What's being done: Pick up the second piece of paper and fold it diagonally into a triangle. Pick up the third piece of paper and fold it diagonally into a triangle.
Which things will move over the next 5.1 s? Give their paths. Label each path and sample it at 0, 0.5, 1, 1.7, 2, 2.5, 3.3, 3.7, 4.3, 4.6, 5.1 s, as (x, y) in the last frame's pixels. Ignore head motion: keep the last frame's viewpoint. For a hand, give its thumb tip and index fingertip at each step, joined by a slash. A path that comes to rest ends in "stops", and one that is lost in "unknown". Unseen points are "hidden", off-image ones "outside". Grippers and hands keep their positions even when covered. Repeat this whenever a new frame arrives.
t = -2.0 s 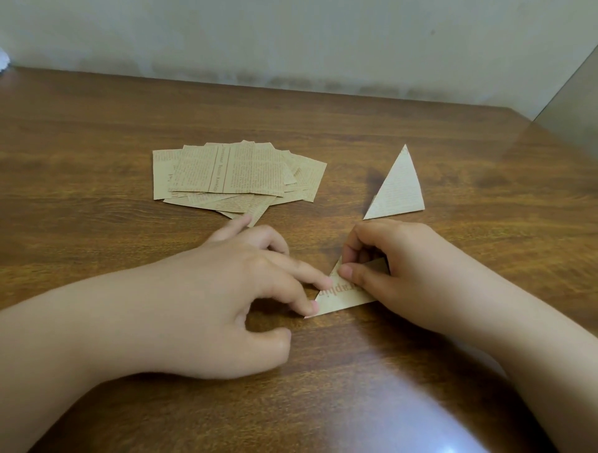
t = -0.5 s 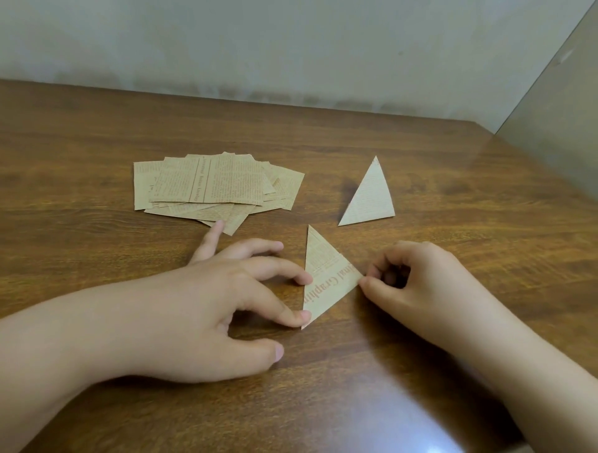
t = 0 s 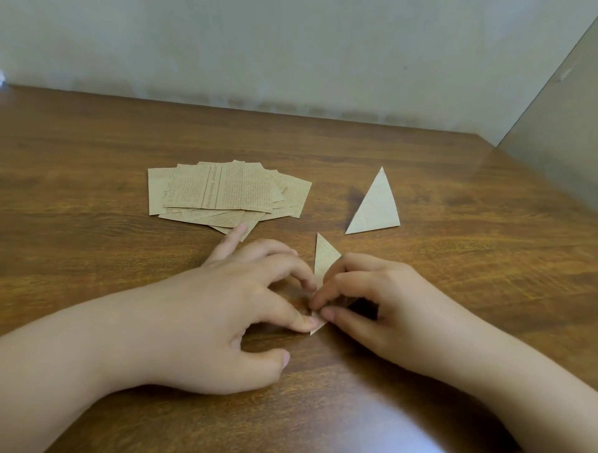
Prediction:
brown printed paper triangle: (325, 263) (336, 305) (348, 287) (316, 285) (312, 276) (312, 279) (327, 281) (321, 286) (366, 232) (407, 226) (407, 226)
brown paper sheet printed 'Original': (221, 187) (221, 187) (221, 187) (221, 187) (221, 187) (221, 187) (221, 187) (221, 187) (221, 187) (237, 196) (241, 204)
left hand: (299, 363)/(342, 337) (305, 344)/(296, 338) (316, 317)/(303, 323) (307, 321)/(327, 285) (317, 322)/(325, 277) (315, 324)/(327, 283) (308, 326)/(323, 289) (300, 313)/(331, 266) (248, 231)/(243, 193) (253, 229)/(257, 193) (245, 218)/(241, 189)
right hand: (323, 314)/(308, 311) (362, 327)/(313, 310) (341, 262)/(339, 272) (303, 269)/(302, 238) (299, 320)/(310, 323) (305, 315)/(316, 315) (371, 268)/(376, 272) (335, 318)/(306, 288) (367, 251)/(348, 226) (275, 216)/(264, 181) (264, 224)/(243, 211)

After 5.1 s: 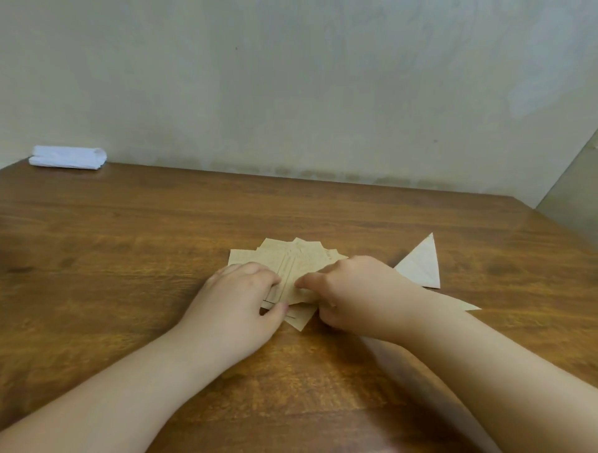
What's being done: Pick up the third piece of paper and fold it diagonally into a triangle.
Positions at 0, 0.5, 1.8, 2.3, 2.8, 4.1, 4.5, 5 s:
brown paper sheet printed 'Original': (293, 273) (312, 272) (351, 245) (325, 242) (358, 286) (324, 269) (309, 304) (311, 315)
left hand: (297, 287)/(293, 258) (283, 269)/(287, 275) (303, 272)/(313, 264) (290, 248)/(293, 231) (337, 310)/(357, 276) (323, 287)/(288, 234) (318, 275)/(311, 238) (324, 309)/(328, 271)
right hand: (312, 292)/(293, 277) (349, 271)/(340, 276) (402, 253)/(405, 251) (340, 296)/(342, 249) (372, 293)/(373, 286) (376, 270)/(371, 276) (357, 274)/(361, 290) (344, 284)/(350, 291)

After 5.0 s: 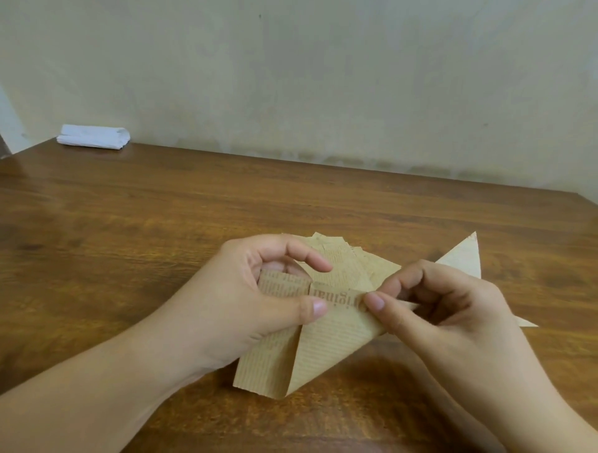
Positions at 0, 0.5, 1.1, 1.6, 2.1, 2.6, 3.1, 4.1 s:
brown paper sheet printed 'Original': (313, 332) (323, 327) stops
left hand: (334, 320)/(342, 274) (338, 313)/(349, 281) (335, 310)/(344, 276) (337, 310)/(343, 276) (338, 306)/(345, 272) (336, 306)/(349, 277) (339, 306)/(344, 263) (334, 304)/(341, 277)
right hand: (361, 293)/(368, 300) (358, 306)/(367, 264) (396, 287)/(387, 257) (399, 266)/(391, 232) (393, 284)/(380, 283) (407, 268)/(398, 273) (412, 276)/(393, 278) (412, 277)/(393, 286)

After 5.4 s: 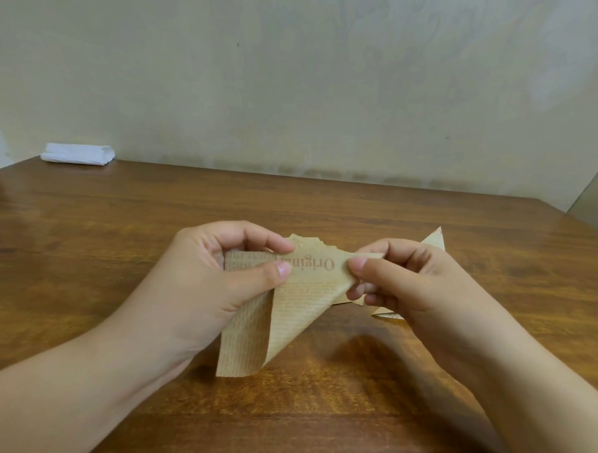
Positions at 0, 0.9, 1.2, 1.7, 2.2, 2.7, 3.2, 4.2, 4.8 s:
brown paper sheet printed 'Original': (285, 302) (288, 332) (293, 357) (332, 342) (330, 346) (327, 359) (319, 363) (337, 365) (327, 365)
left hand: (297, 281)/(304, 254) (314, 300)/(314, 278) (305, 313)/(306, 298) (323, 348)/(351, 314) (331, 357)/(352, 322) (321, 354)/(350, 340) (325, 348)/(351, 343) (323, 356)/(356, 340) (344, 379)/(347, 340)
right hand: (340, 264)/(340, 276) (327, 294)/(323, 306) (315, 306)/(328, 319) (327, 311)/(343, 325) (339, 315)/(339, 327) (332, 355)/(330, 369) (320, 365)/(329, 374) (379, 350)/(385, 358) (340, 385)/(359, 390)

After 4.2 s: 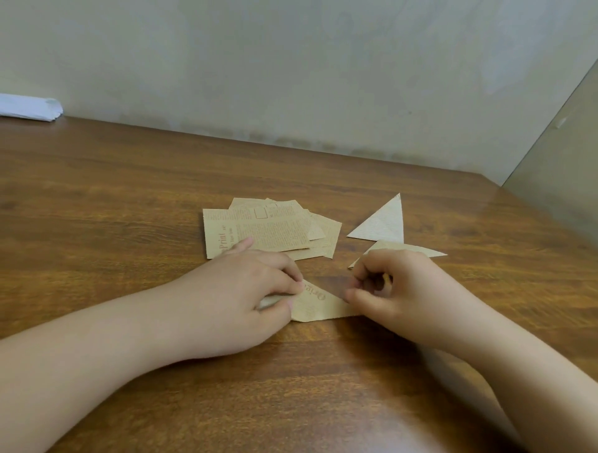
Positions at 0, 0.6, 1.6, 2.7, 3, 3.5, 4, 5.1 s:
brown paper sheet printed 'Original': (311, 305) (303, 304) (276, 300) (290, 301) (288, 299) (302, 296) (307, 311) (319, 337)
left hand: (300, 294)/(326, 285) (318, 310)/(319, 286) (251, 313)/(284, 289) (258, 316)/(293, 311) (259, 318)/(294, 305) (296, 320)/(304, 302) (300, 365)/(312, 332) (298, 372)/(296, 378)
right hand: (346, 291)/(351, 297) (314, 319)/(329, 322) (317, 314)/(330, 324) (335, 314)/(348, 324) (353, 312)/(366, 324) (339, 309)/(325, 302) (318, 334)/(313, 311) (321, 326)/(325, 294)

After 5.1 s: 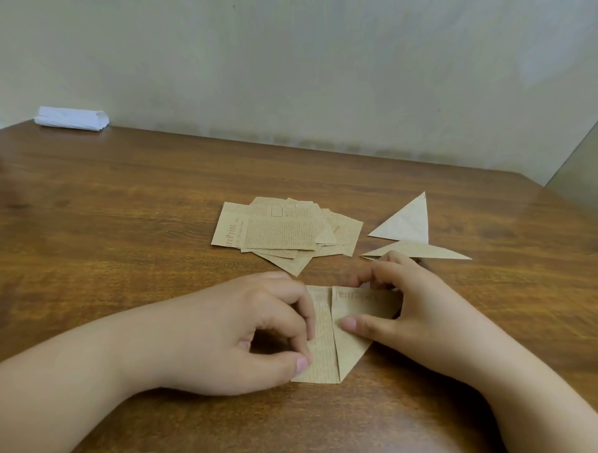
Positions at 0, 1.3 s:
brown paper sheet printed 'Original': (335, 332) (300, 297)
left hand: (312, 363)/(310, 371) (312, 279)/(321, 251)
right hand: (337, 322)/(342, 290) (373, 258)/(357, 275)

